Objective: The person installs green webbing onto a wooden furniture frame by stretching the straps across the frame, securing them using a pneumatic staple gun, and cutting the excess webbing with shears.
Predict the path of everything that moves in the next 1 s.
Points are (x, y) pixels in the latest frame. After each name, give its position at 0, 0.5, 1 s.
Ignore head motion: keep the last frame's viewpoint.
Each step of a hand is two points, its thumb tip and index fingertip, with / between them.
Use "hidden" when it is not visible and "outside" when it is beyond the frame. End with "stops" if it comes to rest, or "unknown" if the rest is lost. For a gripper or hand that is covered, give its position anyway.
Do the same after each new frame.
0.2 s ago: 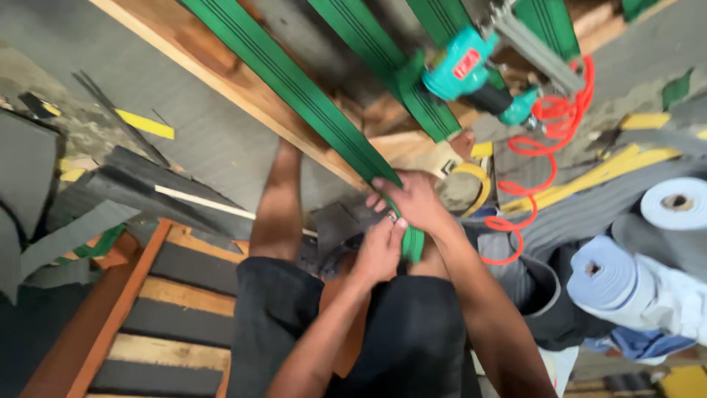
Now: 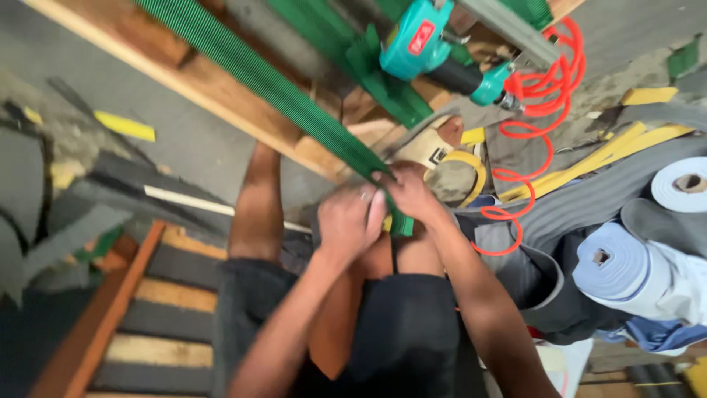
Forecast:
green webbing strap: (293, 102) (283, 115) (283, 97)
left hand: (390, 202)/(383, 206) (422, 164)/(419, 156) (436, 98)/(431, 91)
right hand: (384, 182)/(380, 186) (414, 176)/(407, 169) (476, 141)/(495, 115)

